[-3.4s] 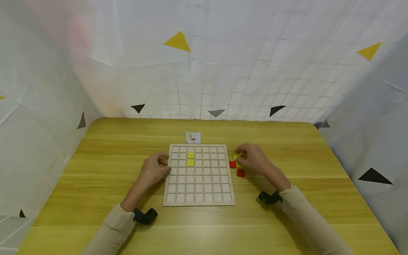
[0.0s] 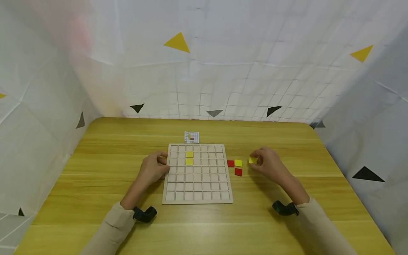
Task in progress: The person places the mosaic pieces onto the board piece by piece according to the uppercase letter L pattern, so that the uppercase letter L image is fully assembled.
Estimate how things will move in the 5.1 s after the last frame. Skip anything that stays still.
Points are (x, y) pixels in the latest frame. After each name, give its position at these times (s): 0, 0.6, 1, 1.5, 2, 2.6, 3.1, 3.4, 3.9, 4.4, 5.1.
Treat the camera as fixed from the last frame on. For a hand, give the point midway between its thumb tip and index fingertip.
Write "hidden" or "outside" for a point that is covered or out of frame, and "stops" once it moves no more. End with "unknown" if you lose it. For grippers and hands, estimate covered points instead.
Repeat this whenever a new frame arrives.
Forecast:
yellow square mosaic tile: (252, 161) (251, 169) (250, 173) (243, 177) (235, 179) (226, 182) (219, 182) (216, 182) (209, 180) (202, 178) (195, 174)
right hand: (255, 162) (253, 170) (252, 175) (246, 179) (238, 181) (228, 184) (221, 184) (218, 184) (211, 183) (204, 180) (197, 176)

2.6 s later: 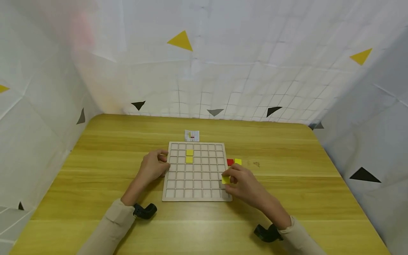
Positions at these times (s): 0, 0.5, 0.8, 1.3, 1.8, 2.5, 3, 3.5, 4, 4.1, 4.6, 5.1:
yellow square mosaic tile: (226, 180) (219, 180) (216, 180) (210, 178) (202, 176) (196, 172) (192, 170) (190, 167) stops
right hand: (228, 182) (221, 182) (218, 182) (211, 181) (205, 178) (197, 174) (194, 171) (192, 168) (191, 168) (192, 168) (191, 168) (196, 168)

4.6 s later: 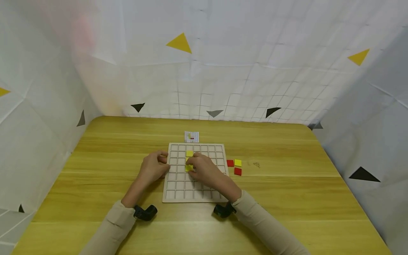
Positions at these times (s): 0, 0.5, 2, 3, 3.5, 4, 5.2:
right hand: (191, 169) (196, 169) (240, 178) (248, 172) (246, 167) (245, 164) (244, 162)

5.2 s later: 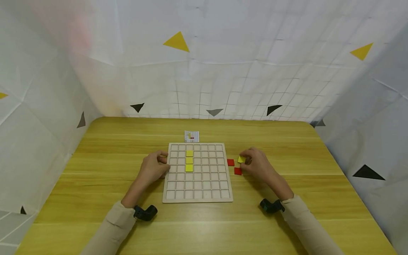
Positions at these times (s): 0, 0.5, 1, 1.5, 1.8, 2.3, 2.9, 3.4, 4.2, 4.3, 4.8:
yellow square mosaic tile: (242, 159) (244, 161) (249, 164) (249, 170) (247, 173) (242, 178) (234, 180) (225, 181) (212, 180) (210, 180) (203, 179)
right hand: (244, 161) (246, 162) (252, 166) (252, 172) (250, 175) (245, 180) (238, 182) (228, 183) (214, 183) (213, 182) (206, 181)

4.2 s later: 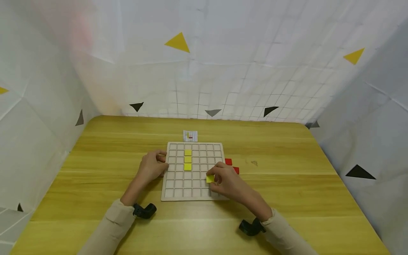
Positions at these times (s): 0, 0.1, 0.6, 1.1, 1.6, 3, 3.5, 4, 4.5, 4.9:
yellow square mosaic tile: (210, 178) (209, 179) (202, 178) (196, 177) (192, 176) (188, 175) stops
right hand: (213, 181) (212, 181) (205, 180) (199, 179) (195, 178) (190, 176) (191, 177) (201, 179) (211, 182) (219, 184)

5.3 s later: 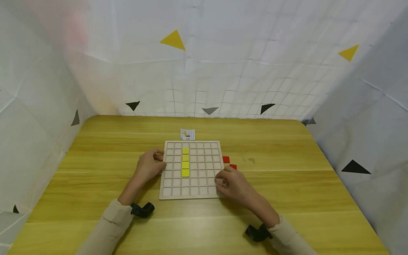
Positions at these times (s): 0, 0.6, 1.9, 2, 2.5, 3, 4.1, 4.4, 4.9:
right hand: (221, 183) (230, 184) (240, 175) (240, 173) (238, 168) (235, 168) (235, 169) (235, 169) (232, 171)

